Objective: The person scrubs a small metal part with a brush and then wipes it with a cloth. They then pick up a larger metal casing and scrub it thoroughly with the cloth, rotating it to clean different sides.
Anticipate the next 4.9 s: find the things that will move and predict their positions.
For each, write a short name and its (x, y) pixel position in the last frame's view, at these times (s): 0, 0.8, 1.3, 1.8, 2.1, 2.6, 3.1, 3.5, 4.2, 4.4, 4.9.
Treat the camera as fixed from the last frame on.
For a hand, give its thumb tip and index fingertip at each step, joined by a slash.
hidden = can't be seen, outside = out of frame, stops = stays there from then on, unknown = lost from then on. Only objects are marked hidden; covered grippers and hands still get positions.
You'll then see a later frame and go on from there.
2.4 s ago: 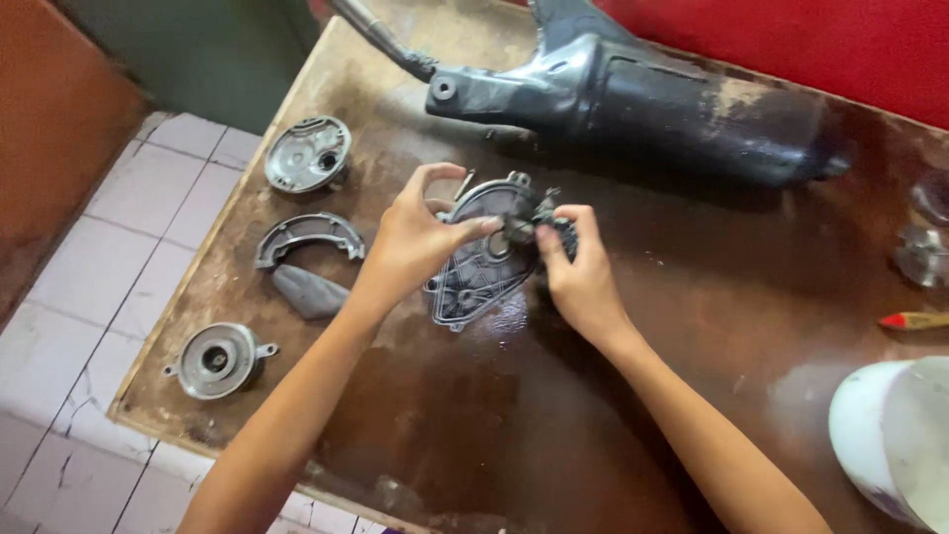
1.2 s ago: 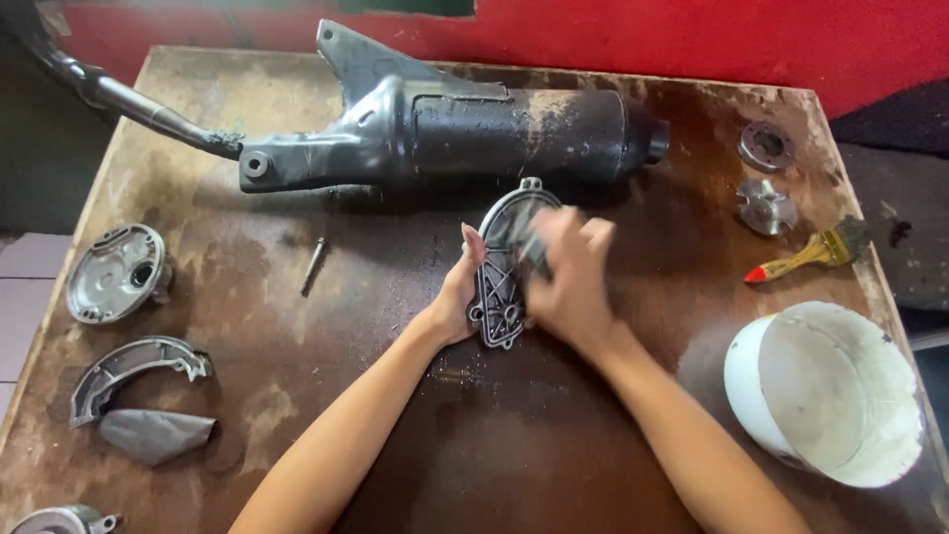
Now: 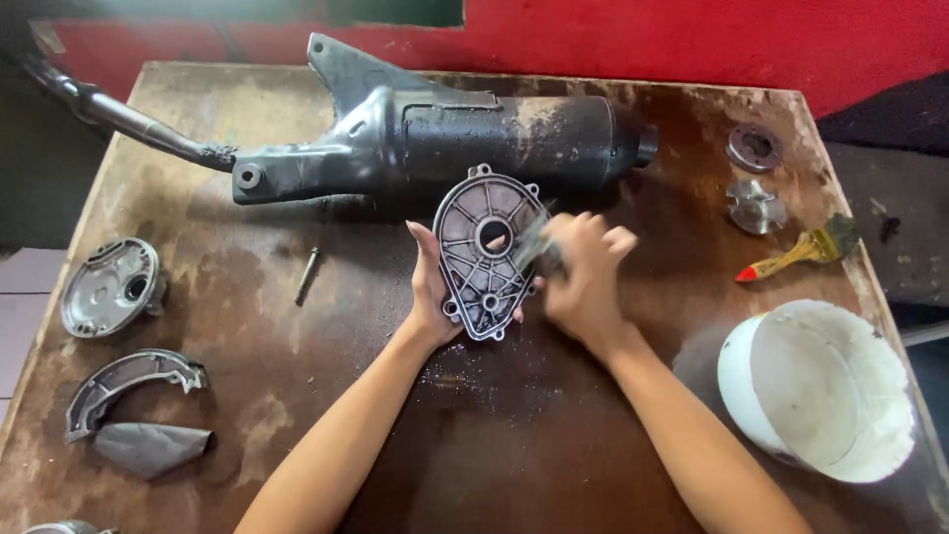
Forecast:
ribbed gray metal casing cover: (491, 249) (492, 247) (496, 251) (480, 244) (484, 245) (482, 243) (486, 244) (489, 249) (469, 239) (473, 241) (487, 246)
dirty dark gray cloth: (538, 248) (506, 288) (488, 309) (529, 249) (503, 285) (534, 228) (531, 246) (524, 267) (480, 312) (492, 309) (489, 313)
left hand: (407, 222)/(516, 221) (412, 224)/(495, 217) (414, 225)/(497, 223) (405, 228)/(485, 209) (402, 227)/(482, 210) (408, 227)/(503, 216) (411, 225)/(502, 218) (414, 229)/(504, 216) (392, 231)/(491, 213) (394, 232)/(487, 215) (409, 230)/(510, 233)
right hand: (538, 280)/(527, 261) (515, 281)/(516, 264) (508, 290)/(507, 271) (514, 267)/(519, 247) (514, 280)/(519, 251) (529, 252)/(540, 217) (526, 260)/(530, 244) (531, 266)/(530, 239) (514, 293)/(488, 289) (520, 299)/(494, 289) (519, 303)/(494, 295)

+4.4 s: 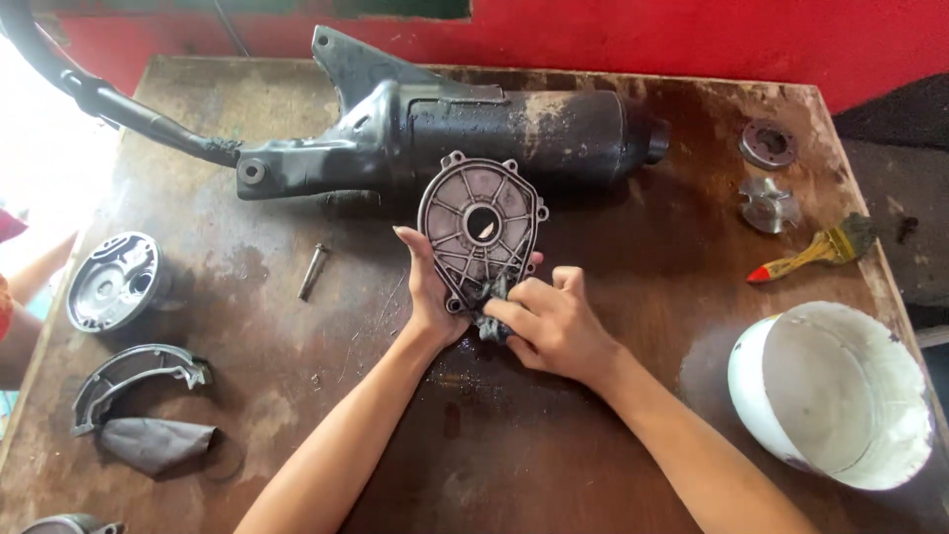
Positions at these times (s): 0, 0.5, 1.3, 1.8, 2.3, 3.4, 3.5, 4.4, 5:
ribbed gray metal casing cover: (479, 236) (493, 242) (525, 264) (531, 270) (526, 271) (527, 269) (525, 267) (523, 261) (501, 248)
dirty dark gray cloth: (498, 306) (494, 310) (508, 291) (506, 299) (537, 256) (506, 295) (541, 247) (512, 303) (528, 283)
left hand: (398, 226)/(494, 210) (414, 225)/(517, 228) (466, 251)/(528, 266) (468, 256)/(528, 266) (470, 248)/(540, 268) (465, 256)/(533, 263) (470, 250)/(541, 272) (461, 242)/(533, 257) (422, 235)/(510, 233)
right hand: (526, 296)/(500, 286) (526, 300)/(500, 292) (531, 275)/(515, 248) (526, 281)/(519, 250) (532, 262)/(535, 235) (530, 284)/(522, 247) (533, 269)/(535, 232) (527, 293)/(519, 275) (538, 284)/(528, 260)

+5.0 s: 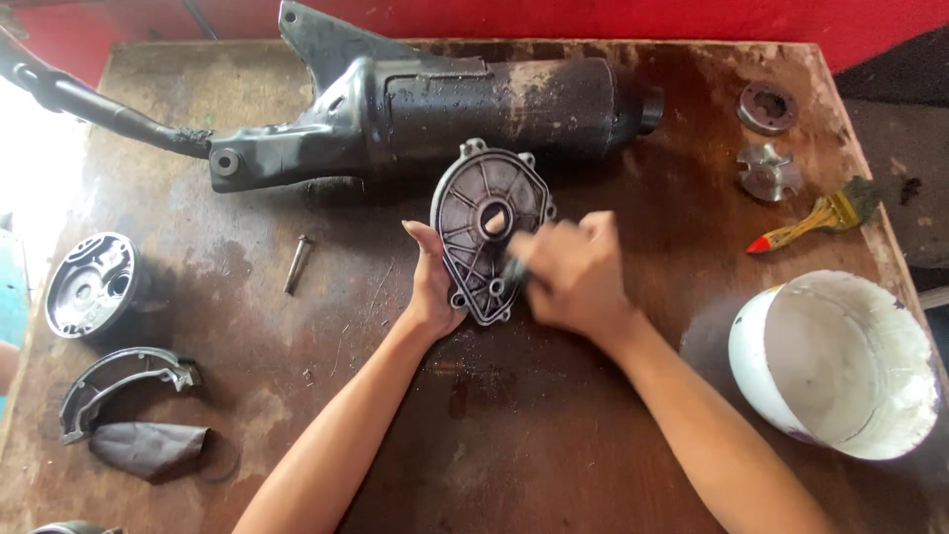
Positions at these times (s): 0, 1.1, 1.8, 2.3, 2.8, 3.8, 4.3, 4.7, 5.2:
ribbed gray metal casing cover: (489, 231) (467, 211) (502, 236) (506, 237) (462, 219) (450, 214) (462, 218) (476, 222) (497, 227)
dirty dark gray cloth: (517, 267) (503, 252) (533, 237) (488, 284) (501, 275) (503, 258) (473, 294) (489, 273) (524, 244)
left hand: (405, 222)/(498, 215) (370, 211)/(469, 189) (431, 226)/(515, 224) (432, 226)/(515, 227) (372, 228)/(460, 190) (360, 227)/(474, 189) (396, 223)/(493, 211) (405, 226)/(492, 211) (437, 228)/(498, 220)
right hand: (529, 267)/(516, 243) (518, 273)/(510, 249) (526, 256)/(516, 233) (505, 296)/(484, 273) (515, 273)/(504, 250) (521, 273)/(509, 256) (487, 342)/(478, 266) (486, 299)/(496, 264) (519, 263)/(511, 236)

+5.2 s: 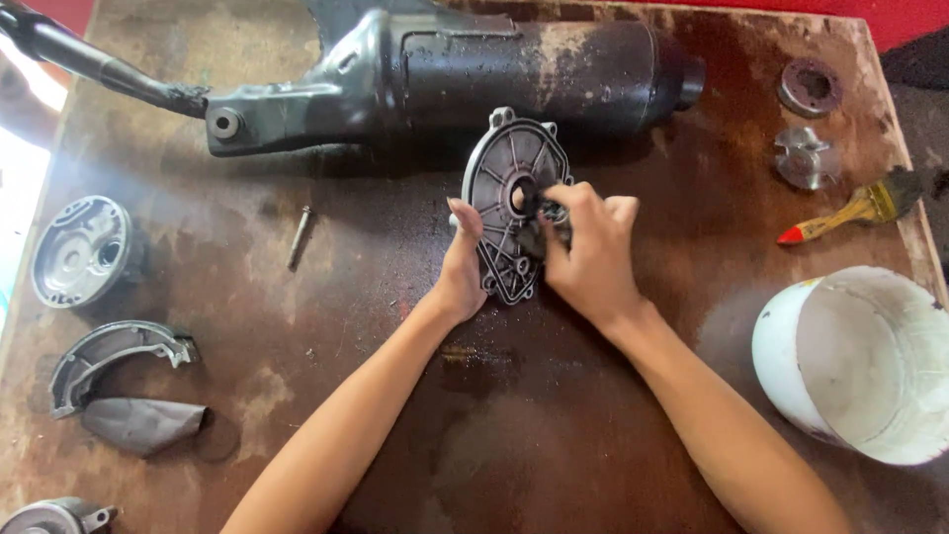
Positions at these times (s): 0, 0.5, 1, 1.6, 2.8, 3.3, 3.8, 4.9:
ribbed gray metal casing cover: (513, 205) (517, 207) (522, 212) (513, 209) (516, 207) (523, 209) (523, 212) (535, 226)
dirty dark gray cloth: (544, 224) (547, 217) (539, 228) (512, 260) (537, 216) (542, 216) (546, 206) (549, 215)
left hand: (450, 203)/(514, 197) (431, 195)/(526, 195) (454, 196)/(518, 186) (455, 193)/(506, 170) (449, 186)/(519, 178) (460, 189)/(528, 187) (460, 194)/(519, 181) (484, 205)/(542, 197)
right hand: (536, 244)/(532, 215) (531, 243)/(526, 224) (531, 245)/(516, 232) (528, 258)/(525, 233) (539, 257)/(526, 228) (545, 251)/(527, 231) (540, 247)/(522, 220) (539, 245)/(535, 218)

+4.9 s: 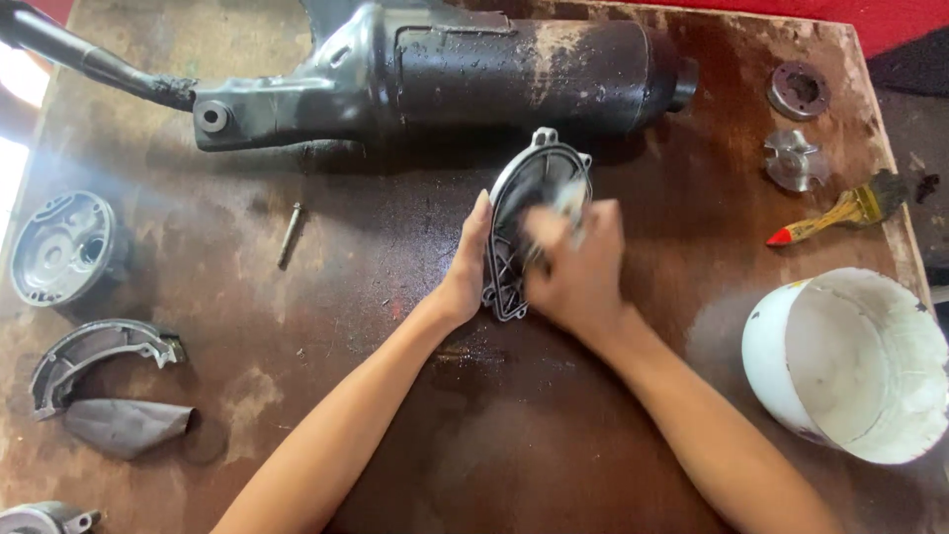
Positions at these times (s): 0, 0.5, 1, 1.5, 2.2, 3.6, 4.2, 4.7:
dirty dark gray cloth: (546, 214) (549, 210) (539, 219) (558, 202) (547, 187) (533, 228) (558, 170) (571, 170)
left hand: (480, 202)/(537, 196) (481, 201)/(539, 195) (476, 198)/(539, 193) (484, 202)/(549, 210) (485, 197)/(544, 207) (483, 202)/(545, 212) (486, 198)/(545, 224) (483, 204)/(546, 226)
right hand: (535, 244)/(531, 216) (528, 240)/(532, 218) (525, 227)/(530, 216) (541, 216)/(564, 199) (539, 215)/(536, 206) (531, 227)/(537, 203) (533, 222)/(535, 205) (547, 213)/(554, 199)

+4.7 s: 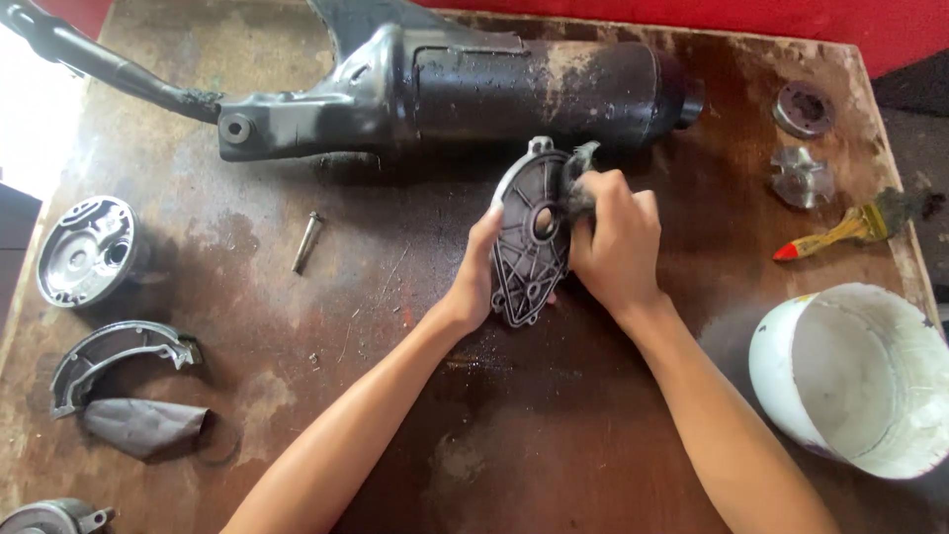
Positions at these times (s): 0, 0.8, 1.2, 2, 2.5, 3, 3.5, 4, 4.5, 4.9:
ribbed gray metal casing cover: (532, 230) (515, 214) (512, 218) (536, 232) (535, 235) (538, 236) (533, 236) (529, 227) (503, 209) (496, 201)
dirty dark gray cloth: (580, 181) (559, 210) (524, 256) (529, 248) (518, 253) (522, 251) (543, 228) (536, 245) (531, 251) (540, 222)
left hand: (494, 213)/(554, 235) (461, 204)/(519, 203) (453, 209)/(497, 190) (484, 209)/(542, 202) (472, 211)/(538, 210) (475, 209)/(540, 205) (468, 206)/(537, 202) (468, 201)/(536, 200) (433, 198)/(482, 176) (427, 198)/(481, 175)
right hand: (556, 223)/(563, 209) (545, 244)/(544, 227) (544, 257)/(541, 244) (539, 260)/(522, 246) (539, 249)/(522, 243) (545, 247)/(528, 233) (549, 230)/(554, 211) (553, 235)/(550, 218) (533, 252)/(533, 238) (530, 253)/(534, 237)

